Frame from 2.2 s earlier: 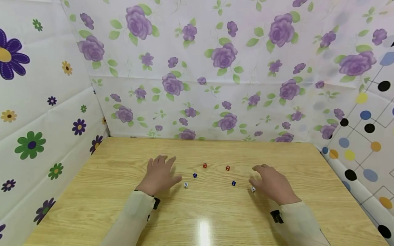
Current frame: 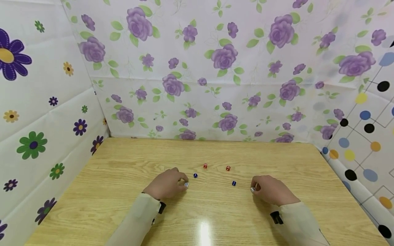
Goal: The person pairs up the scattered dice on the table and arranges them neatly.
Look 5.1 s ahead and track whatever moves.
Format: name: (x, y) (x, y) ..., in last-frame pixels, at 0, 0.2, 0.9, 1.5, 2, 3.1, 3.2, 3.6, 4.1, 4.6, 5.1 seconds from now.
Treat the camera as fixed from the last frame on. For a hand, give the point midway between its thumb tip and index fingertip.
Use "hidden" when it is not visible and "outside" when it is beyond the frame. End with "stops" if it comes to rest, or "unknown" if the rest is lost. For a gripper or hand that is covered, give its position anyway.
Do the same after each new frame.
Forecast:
white die: (187, 184) (187, 185) (186, 184) (186, 186) (186, 186) (186, 181) (186, 179) (189, 180) (192, 179) (192, 182) (193, 190)
white die: (252, 189) (252, 189) (253, 190) (252, 190) (251, 186) (249, 183) (246, 182) (240, 182) (234, 183) (229, 183) (224, 193)
right hand: (248, 189) (248, 189) (248, 190) (248, 190) (248, 187) (245, 184) (242, 183) (237, 182) (232, 183) (227, 183) (222, 193)

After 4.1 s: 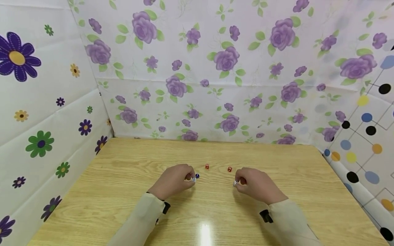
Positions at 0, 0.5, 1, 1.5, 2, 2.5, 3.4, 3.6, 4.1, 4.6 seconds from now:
white die: (194, 180) (194, 182) (195, 190) (196, 198) (196, 200) (198, 202) stops
white die: (236, 183) (231, 183) (226, 194) (224, 198) (224, 202) (223, 204) (224, 204) (224, 205) (223, 205) (222, 207)
left hand: (192, 180) (192, 182) (193, 190) (192, 197) (194, 200) stops
right hand: (233, 183) (229, 184) (224, 193) (223, 198) (223, 201) (222, 203) stops

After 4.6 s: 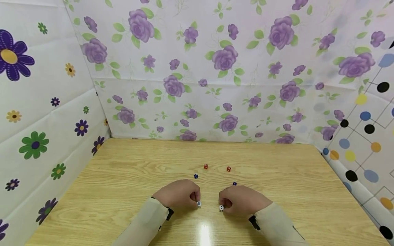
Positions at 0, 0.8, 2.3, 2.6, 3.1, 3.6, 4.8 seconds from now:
white die: (199, 204) (200, 206) (202, 206) (202, 207) (204, 207) (205, 209) (209, 212)
left hand: (195, 202) (196, 203) (197, 205) (198, 206) (199, 207) (200, 208) (205, 211)

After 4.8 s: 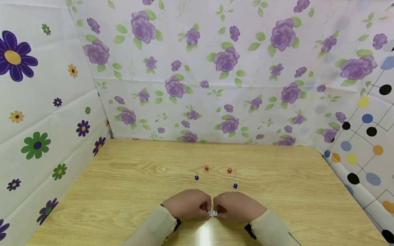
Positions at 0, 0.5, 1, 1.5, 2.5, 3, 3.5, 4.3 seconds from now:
left hand: (205, 212) (207, 213) (206, 213) (203, 200) (194, 174) (194, 181) (188, 183) (193, 186)
right hand: (215, 212) (215, 213) (217, 211) (223, 196) (232, 181) (230, 185) stops

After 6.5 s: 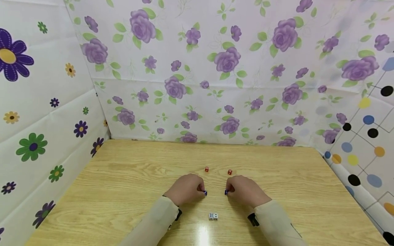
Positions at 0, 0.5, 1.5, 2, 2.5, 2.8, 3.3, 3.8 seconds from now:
blue die: (227, 192) (225, 194) (220, 192) (216, 194) stops
right hand: (225, 190) (223, 192) (219, 191) (216, 192) (215, 192) (214, 192) (214, 192) (220, 188)

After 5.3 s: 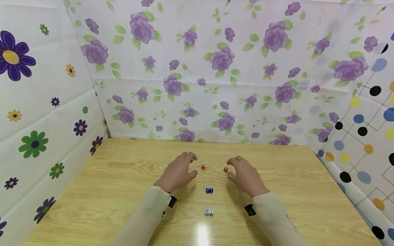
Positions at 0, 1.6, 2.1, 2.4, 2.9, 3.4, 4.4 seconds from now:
red die: (203, 167) (199, 177) (198, 178) (196, 179) (196, 179) (195, 179) (200, 176)
left hand: (196, 165) (198, 179) (196, 179) (195, 177) (193, 178) (194, 178) (197, 177)
right hand: (225, 167) (221, 176) (222, 174) unknown

